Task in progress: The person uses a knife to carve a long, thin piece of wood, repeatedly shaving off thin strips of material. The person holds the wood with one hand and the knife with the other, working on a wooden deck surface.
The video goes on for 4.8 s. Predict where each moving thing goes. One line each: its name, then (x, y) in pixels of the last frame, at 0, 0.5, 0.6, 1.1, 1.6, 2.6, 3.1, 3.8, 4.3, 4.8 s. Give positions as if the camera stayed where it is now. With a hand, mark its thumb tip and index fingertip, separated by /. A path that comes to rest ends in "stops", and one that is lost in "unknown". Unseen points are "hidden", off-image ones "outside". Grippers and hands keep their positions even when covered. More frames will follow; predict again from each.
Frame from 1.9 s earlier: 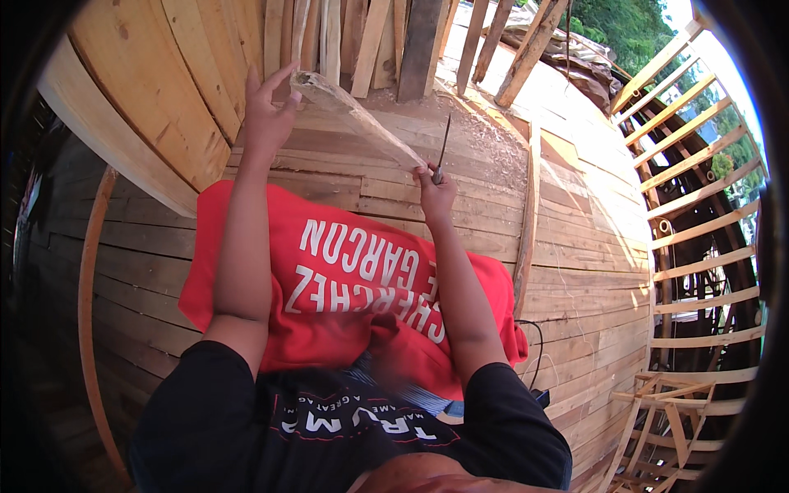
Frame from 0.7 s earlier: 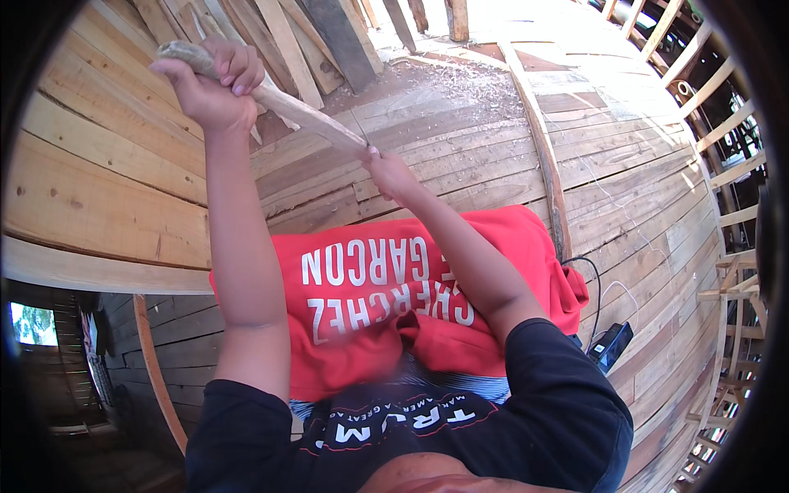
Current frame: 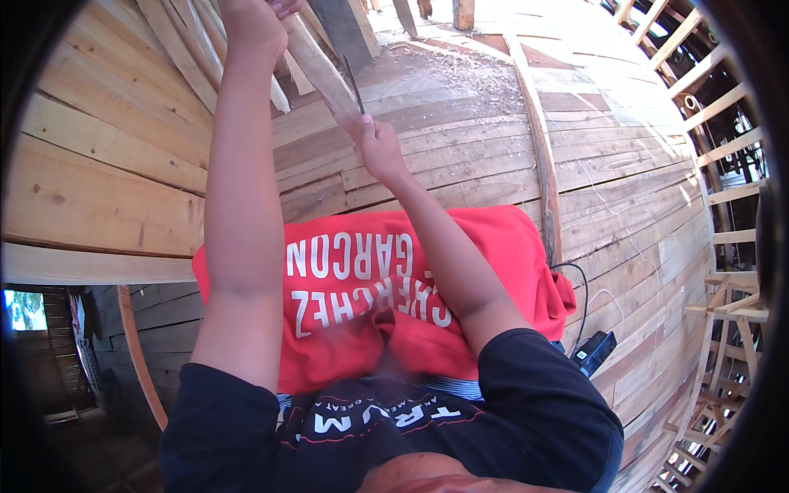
long thin wooden stick: (308, 55) (275, 182) (281, 203) (266, 221) (248, 216) (239, 212) (249, 203) (244, 208) (246, 197) (235, 163)
thin-bladed knife: (357, 96) (357, 159) (373, 164) (306, 190) (286, 184) (288, 170) (319, 156) (305, 148) (358, 155) (317, 138)
left hand: outside (114, 253)/(184, 223) (134, 307)/(196, 267) (156, 342)/(200, 298) (139, 323)/(176, 280) (133, 315)/(170, 260) (134, 313)/(172, 254) (142, 314)/(180, 241) (133, 303)/(176, 240) (120, 220)/(172, 185)
right hand: (363, 119)/(360, 143) (376, 154)/(377, 176) (378, 164)/(381, 180) (346, 171)/(352, 196) (315, 174)/(324, 199) (319, 161)/(326, 188) (331, 155)/(337, 183) (340, 144)/(343, 173) (356, 155)/(363, 173) (336, 152)/(345, 174)

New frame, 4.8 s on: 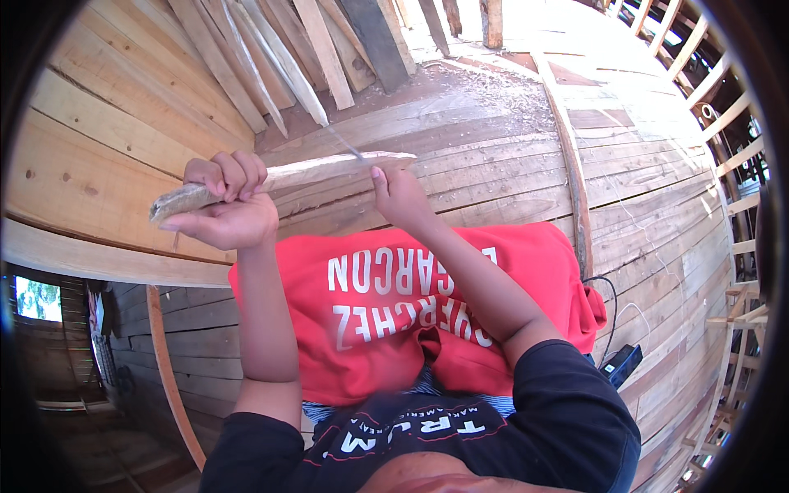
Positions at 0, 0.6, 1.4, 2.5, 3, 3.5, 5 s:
long thin wooden stick: (286, 175) (309, 171) (295, 161) (312, 148) (312, 150) (310, 151) (333, 155)
thin-bladed knife: (356, 154) (356, 149) (347, 149) (399, 137) (385, 136) (382, 138) (417, 130)
left hand: (160, 227)/(217, 194) (257, 171)/(267, 202) (240, 157)/(247, 188) (254, 162)/(259, 186) (249, 155)/(256, 185) (259, 156)/(260, 183) (301, 170)/(297, 188)
right hand: (376, 169)/(384, 190) (379, 160)/(387, 185) (373, 159)/(383, 182) (402, 145)/(412, 170) (393, 144)/(406, 168) (397, 141)/(412, 165) (427, 145)/(434, 164)

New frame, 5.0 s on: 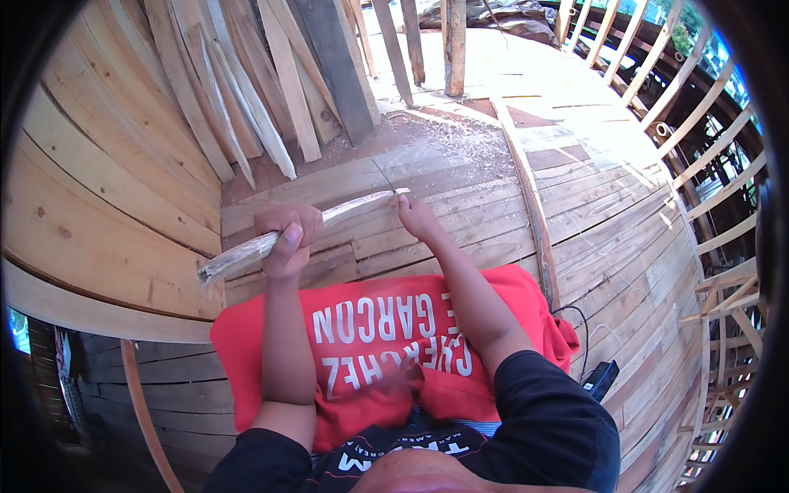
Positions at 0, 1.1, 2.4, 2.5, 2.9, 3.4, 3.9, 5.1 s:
long thin wooden stick: (325, 216) (314, 232) (298, 201) (298, 202) (306, 198) (312, 197) stops
thin-bladed knife: (390, 182) (386, 207) (390, 183) (388, 182) (371, 187) (376, 181) (374, 191) (410, 190)
left hand: (296, 231)/(288, 246) (284, 219)/(286, 247) (272, 181)/(284, 210) (272, 183)/(286, 212) (267, 182)/(277, 215) (275, 189)/(281, 222) (268, 195)/(270, 225) (275, 195)/(276, 227)
right hand: (400, 197)/(405, 215) (392, 214)/(402, 225) (396, 199)/(402, 217) (396, 199)/(403, 217) (377, 199)/(387, 216) (387, 198)/(395, 215) (386, 195)/(396, 211) (409, 198)/(414, 217)

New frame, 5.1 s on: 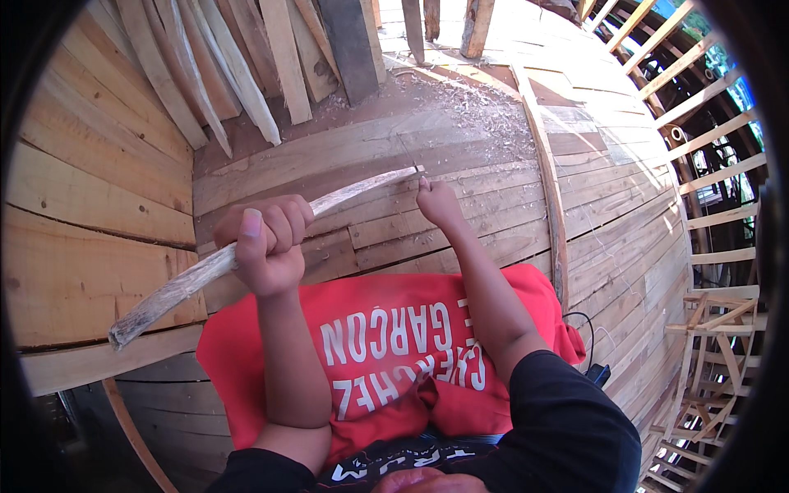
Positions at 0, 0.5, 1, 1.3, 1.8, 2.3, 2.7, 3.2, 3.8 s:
long thin wooden stick: (311, 208) (308, 214) (310, 219) (305, 214) (295, 214) (300, 213) (301, 209) stops
thin-bladed knife: (417, 168) (392, 172) (375, 175) (381, 171) (370, 173) (384, 176) (389, 175) (376, 177) (397, 169)
left hand: (255, 213)/(259, 253) (250, 231)/(250, 259) (262, 241)/(253, 269) (246, 227)/(246, 261) (230, 221)/(238, 257) (236, 220)/(242, 257) (236, 216)/(243, 253) stops
right hand: (416, 179)/(420, 199) (397, 185)/(407, 208) (390, 191)/(403, 214) (398, 188)/(405, 209) (386, 185)/(396, 210) (391, 182)/(404, 207) (394, 184)/(402, 204) (390, 183)/(401, 203) (402, 179)/(408, 198)

